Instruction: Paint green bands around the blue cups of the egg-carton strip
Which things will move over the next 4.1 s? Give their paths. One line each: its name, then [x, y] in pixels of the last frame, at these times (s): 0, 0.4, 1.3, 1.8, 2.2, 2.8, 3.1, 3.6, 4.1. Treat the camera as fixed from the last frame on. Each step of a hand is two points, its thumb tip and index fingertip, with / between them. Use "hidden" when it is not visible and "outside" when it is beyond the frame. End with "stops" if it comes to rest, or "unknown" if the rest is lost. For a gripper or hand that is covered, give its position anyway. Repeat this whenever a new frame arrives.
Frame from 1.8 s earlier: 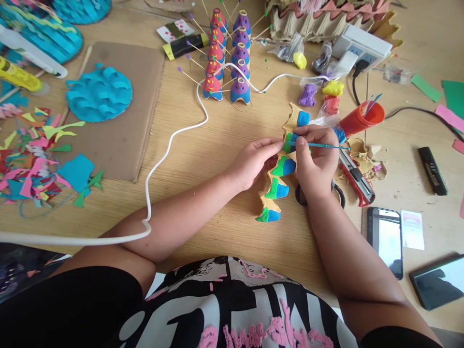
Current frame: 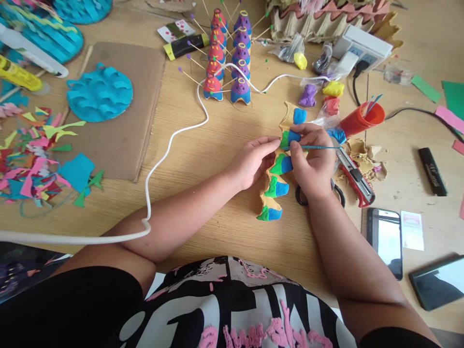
blue and green egg-carton strip: [280, 164] [281, 165] [277, 157] [273, 154] [272, 153] [275, 158] [272, 160] [276, 159] [279, 157]
thin blue paintbrush: [319, 147] [320, 147] [335, 137] [328, 140] [330, 130] [319, 144] [316, 143] hidden hidden
left hand: [284, 137]/[283, 141] [285, 138]/[283, 143] [278, 135]/[277, 138] [270, 135]/[278, 136] [271, 133]/[280, 133] [265, 129]/[272, 129] [269, 118]/[274, 120] [279, 116]/[278, 130] [287, 127]/[288, 135]
right hand: [290, 145]/[296, 147] [292, 142]/[297, 146] [336, 122]/[329, 139] [324, 119]/[318, 137] [333, 109]/[318, 132] [320, 122]/[306, 142] [317, 120]/[301, 139] [314, 121]/[305, 139] [321, 119]/[304, 134]

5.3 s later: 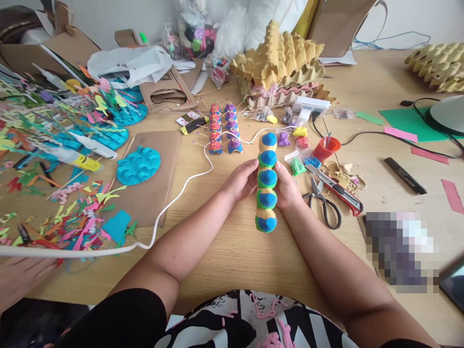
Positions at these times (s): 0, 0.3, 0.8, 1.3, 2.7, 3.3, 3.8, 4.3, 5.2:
blue and green egg-carton strip: [268, 178] [265, 180] [271, 180] [273, 180] [278, 179] stops
left hand: [261, 156]/[266, 163] [264, 158]/[265, 164] [267, 161]/[268, 167] [271, 166]/[268, 168] [270, 166]/[269, 173] [265, 162]/[265, 170] [271, 166]/[269, 172] [271, 165]/[269, 172] [267, 163]/[268, 171]
right hand: [274, 159]/[271, 165] [275, 156]/[266, 162] [278, 155]/[271, 166] [279, 156]/[272, 171] [279, 156]/[270, 173] [279, 155]/[271, 172] [282, 156]/[272, 170] [282, 156]/[271, 171] [277, 156]/[263, 172]

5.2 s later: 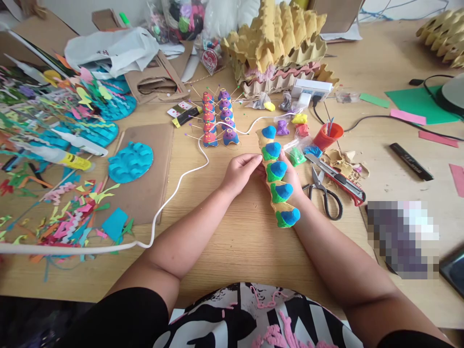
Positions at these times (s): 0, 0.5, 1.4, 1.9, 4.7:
blue and green egg-carton strip: [276, 170] [276, 171] [273, 172] [276, 170] [268, 174]
left hand: [264, 154]/[266, 162] [265, 156]/[266, 161] [262, 157]/[262, 164] [267, 156]/[266, 162] [258, 145]/[261, 156]
right hand: [275, 146]/[260, 164] [277, 145]/[263, 164] [279, 146]/[271, 164] [275, 145]/[262, 163] unknown

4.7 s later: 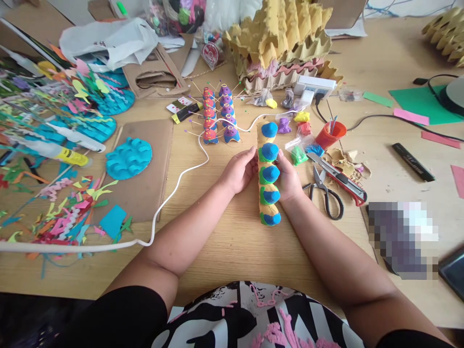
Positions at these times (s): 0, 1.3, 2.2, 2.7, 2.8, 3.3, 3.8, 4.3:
left hand: [260, 143]/[263, 154] [255, 141]/[259, 153] [271, 156]/[267, 160] [266, 152]/[267, 159] [264, 150]/[265, 159] [262, 146]/[261, 159] [259, 147]/[261, 158] [260, 150]/[258, 160]

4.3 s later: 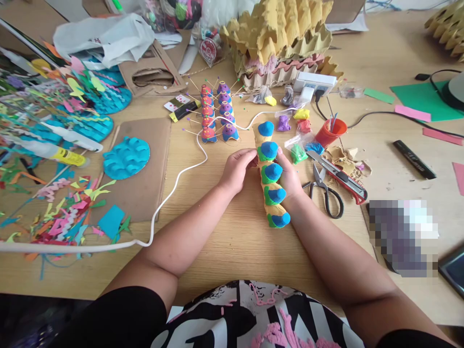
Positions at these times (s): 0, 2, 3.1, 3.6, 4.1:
left hand: [258, 148]/[257, 159] [258, 142]/[261, 155] [269, 155]/[268, 159] [264, 151]/[265, 158] unknown
right hand: [276, 142]/[269, 161] [273, 142]/[266, 160] [282, 140]/[273, 163] [280, 142]/[269, 161] [283, 141]/[272, 149]

